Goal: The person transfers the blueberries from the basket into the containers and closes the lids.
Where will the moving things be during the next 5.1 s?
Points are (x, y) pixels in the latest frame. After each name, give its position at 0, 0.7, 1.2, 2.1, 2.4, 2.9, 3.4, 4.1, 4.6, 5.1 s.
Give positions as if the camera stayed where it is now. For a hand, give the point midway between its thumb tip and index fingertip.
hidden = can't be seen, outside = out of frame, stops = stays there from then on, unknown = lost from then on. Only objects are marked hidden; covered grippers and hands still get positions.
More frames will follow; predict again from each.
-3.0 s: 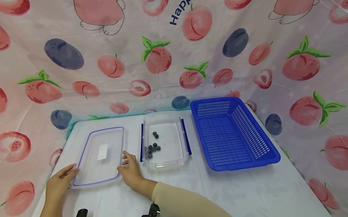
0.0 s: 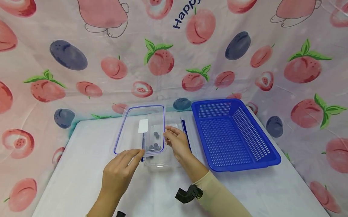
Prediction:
clear plastic lid with blue trim: (141, 130) (150, 127) (158, 128) (158, 124) (145, 117) (138, 117) (147, 120) (153, 130) (159, 135) (163, 134)
left hand: (141, 151) (143, 152) (149, 157) (140, 155) (127, 151) (115, 143) (122, 141) (131, 139) (137, 138) (143, 134)
right hand: (165, 130) (158, 127) (142, 128) (146, 126) (153, 125) (159, 123) (169, 119) (174, 123) (177, 126) (183, 126)

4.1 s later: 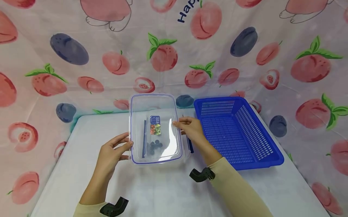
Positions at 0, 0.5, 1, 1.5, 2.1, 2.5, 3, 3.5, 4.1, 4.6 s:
clear plastic lid with blue trim: (155, 128) (161, 133) (165, 132) stops
left hand: (133, 137) (139, 136) (144, 131) (147, 132) stops
right hand: (177, 121) (180, 124) (185, 125) stops

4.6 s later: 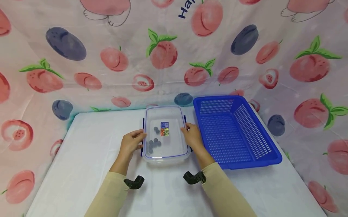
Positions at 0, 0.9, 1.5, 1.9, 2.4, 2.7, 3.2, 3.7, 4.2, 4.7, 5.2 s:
left hand: (146, 132) (146, 132) (142, 135) (145, 136) (144, 133) (145, 133) (146, 129) (145, 127) stops
right hand: (184, 125) (185, 126) (188, 129) (188, 132) (187, 131) (187, 129) (185, 127) (183, 124) stops

